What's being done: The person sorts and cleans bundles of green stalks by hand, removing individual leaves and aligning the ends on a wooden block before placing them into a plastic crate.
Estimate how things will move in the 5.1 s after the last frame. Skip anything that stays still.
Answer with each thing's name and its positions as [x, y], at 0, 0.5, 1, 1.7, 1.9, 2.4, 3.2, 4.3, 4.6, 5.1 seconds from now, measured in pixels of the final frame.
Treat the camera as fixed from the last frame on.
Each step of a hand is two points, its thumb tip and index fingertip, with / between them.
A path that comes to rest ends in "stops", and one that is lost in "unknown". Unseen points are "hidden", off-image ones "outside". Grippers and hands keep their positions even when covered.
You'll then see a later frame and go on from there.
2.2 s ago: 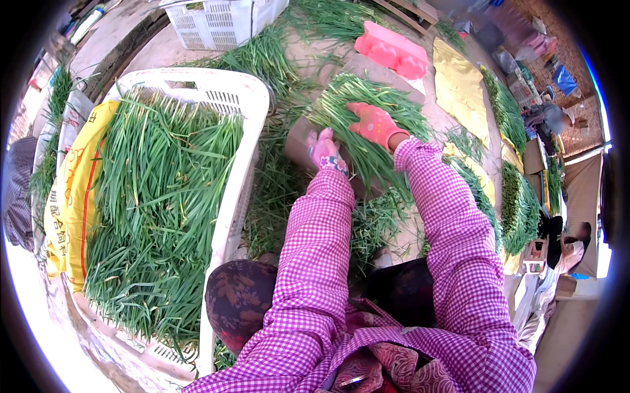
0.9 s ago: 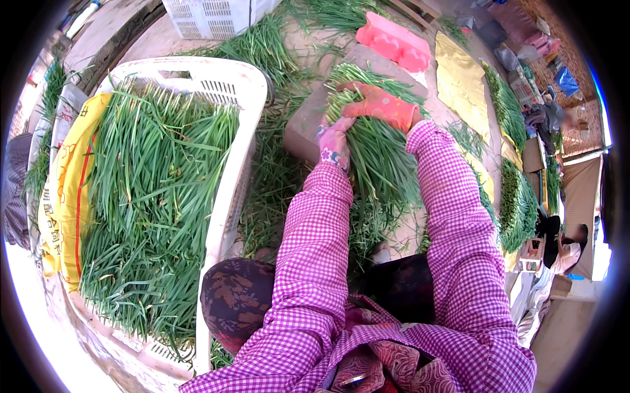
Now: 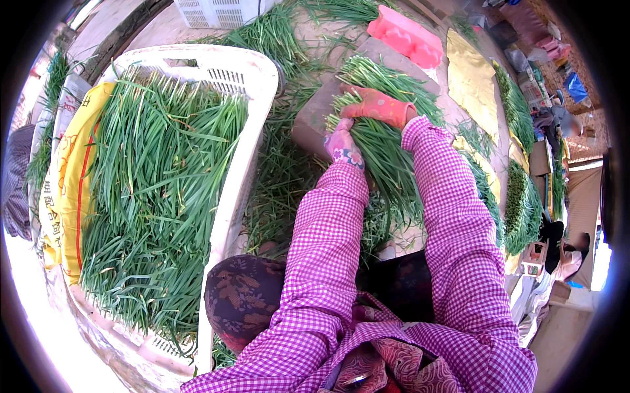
bunch of green stalks: [378, 143] [381, 143] [380, 144] [383, 145] [384, 152] [387, 140] [378, 179] [404, 208] stops
loose pile of green stalks: [389, 84] [389, 84] [389, 84] [389, 84] [389, 84] [389, 84] [389, 84] [397, 80] [398, 80] [398, 97]
small handful of green stalks: hidden hidden hidden hidden hidden [392, 101] [444, 126] hidden hidden hidden
left hand: [349, 118]/[346, 116] [353, 113]/[337, 120] [348, 114]/[348, 109] [348, 109]/[349, 107] [345, 108]/[347, 106] [365, 90]/[339, 94] [377, 112]/[384, 121] [428, 192]/[428, 190] [426, 190]/[425, 184] [428, 181]/[428, 175]
right hand: [347, 112]/[345, 90] [350, 103]/[360, 88] [351, 101]/[356, 91] [357, 111]/[353, 94] [354, 110]/[351, 88] [387, 76]/[391, 56] [438, 62]/[439, 43] [396, 101]/[385, 79] [393, 97]/[384, 77] [379, 112]/[375, 103]

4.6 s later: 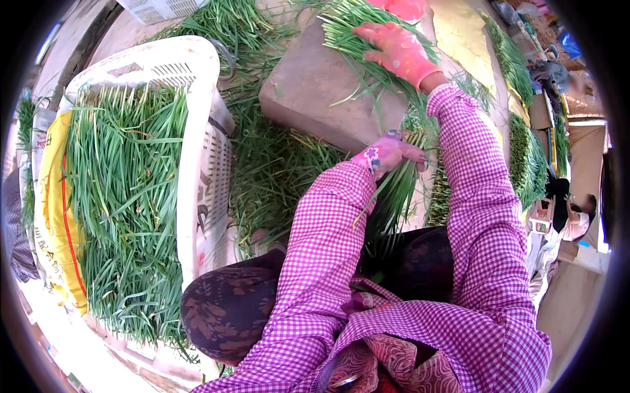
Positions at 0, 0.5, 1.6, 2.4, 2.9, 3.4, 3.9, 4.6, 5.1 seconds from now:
bunch of green stalks: [399, 182] [400, 179] [431, 153] [302, 115] [267, 90] [261, 92] [251, 91] [263, 115] [282, 129]
loose pile of green stalks: [374, 34] [511, 138] stops
left hand: [421, 157]/[420, 149] [422, 146]/[422, 138] [445, 49]/[433, 7] [208, 52]/[220, 37] [118, 85]/[139, 67] [124, 78]/[143, 64] [122, 80]/[137, 65] [135, 76]/[143, 68] [179, 60]/[182, 50]
right hand: [370, 53]/[356, 32] [354, 73]/[348, 63] [494, 71]/[483, 47] [378, 282]/[364, 242] [423, 217]/[404, 204] [366, 213]/[368, 203] [373, 157]/[371, 152] [468, 139]/[458, 144] [477, 144]/[468, 151]

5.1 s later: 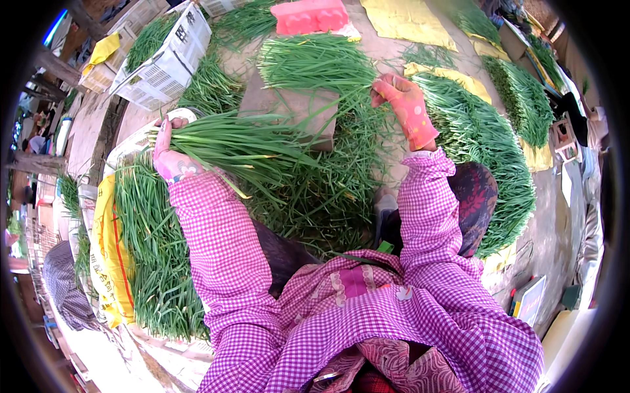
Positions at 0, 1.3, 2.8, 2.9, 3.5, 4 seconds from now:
bunch of green stalks: [231, 140] [334, 107] [277, 51] [278, 51] [176, 78] [183, 142]
left hand: [166, 121]/[167, 117] [286, 124]/[278, 109] [304, 87]/[289, 71] [302, 87]/[287, 70] [240, 88]/[227, 72] [153, 122]/[153, 111]
right hand: [376, 82]/[375, 93] [349, 87]/[323, 87] [283, 72]/[276, 66] [281, 74]/[275, 67] [275, 120]/[288, 77] [321, 113]/[316, 112]

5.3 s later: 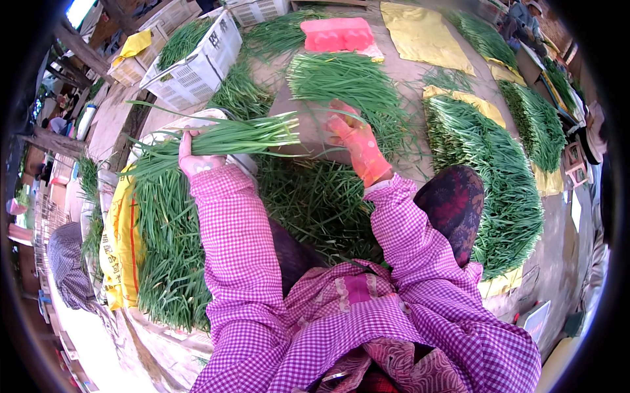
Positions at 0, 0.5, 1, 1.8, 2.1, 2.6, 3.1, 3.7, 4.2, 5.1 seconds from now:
bunch of green stalks: [224, 139] [229, 140] [227, 138] [228, 138] [228, 137] [231, 135] [226, 136] [221, 136] [217, 139] [243, 144]
left hand: [187, 132]/[187, 127] [199, 129]/[197, 118] [197, 127]/[191, 116] [190, 131]/[187, 120] [192, 130]/[189, 118] [191, 130]/[192, 119] [186, 136]/[189, 126] [180, 138]/[181, 136] [176, 141]/[179, 139] [220, 121]/[221, 117]
right hand: [331, 120]/[331, 106] [307, 150]/[297, 144] [334, 130]/[334, 122] [303, 145]/[307, 141] [320, 136]/[318, 141] [326, 142]/[326, 149] [343, 128]/[339, 131] [338, 143]/[345, 132] [362, 120]/[358, 122] [330, 128]/[327, 120]

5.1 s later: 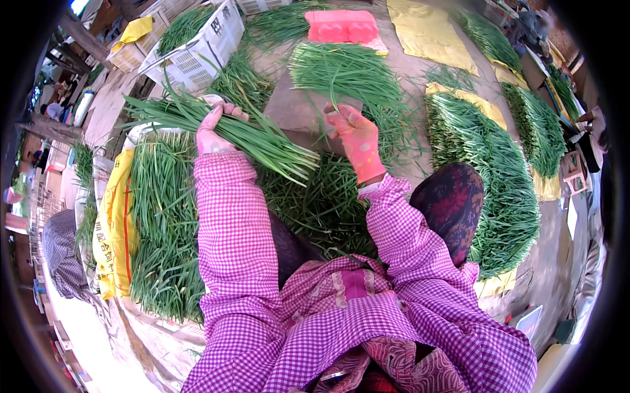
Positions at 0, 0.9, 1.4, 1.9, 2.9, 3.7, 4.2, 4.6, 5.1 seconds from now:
bunch of green stalks: [241, 133] [237, 124] [239, 131] [212, 118] [282, 154] [272, 172] [252, 176] [247, 194] [226, 198]
left hand: [219, 108]/[220, 105] [241, 104]/[244, 97] [208, 113]/[209, 111] [242, 109]/[247, 104] [306, 204]/[309, 197] [299, 212]/[290, 204] [254, 204]/[269, 214] [232, 228]/[240, 254] [227, 240]/[217, 236]
right hand: [331, 119]/[328, 111] [320, 133]/[315, 113] [376, 99]/[371, 98] [294, 143]/[275, 157] [284, 142]/[280, 129] [303, 125]/[307, 134] [332, 102]/[325, 102] [289, 134]/[294, 114] [337, 98]/[330, 98]

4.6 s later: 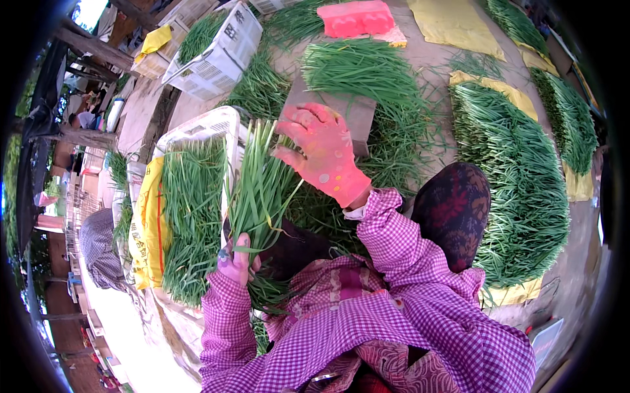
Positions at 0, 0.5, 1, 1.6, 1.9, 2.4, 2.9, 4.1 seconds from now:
bunch of green stalks: [256, 201] [241, 204] [249, 209] [230, 196] [235, 186] [211, 200] [214, 199] [223, 204]
left hand: [241, 233]/[251, 255] [241, 241]/[233, 237] [244, 247]/[230, 238] [218, 233]/[199, 219] [214, 229]/[200, 208] [193, 245]/[176, 210] [191, 253]/[179, 211] [196, 255]/[187, 211]
right hand: [283, 149]/[286, 129] [330, 108]/[325, 107] [297, 139]/[293, 132] [336, 112]/[335, 107] [259, 185]/[254, 186] [315, 153]/[316, 143] [320, 137]/[317, 133] [292, 162]/[290, 164]

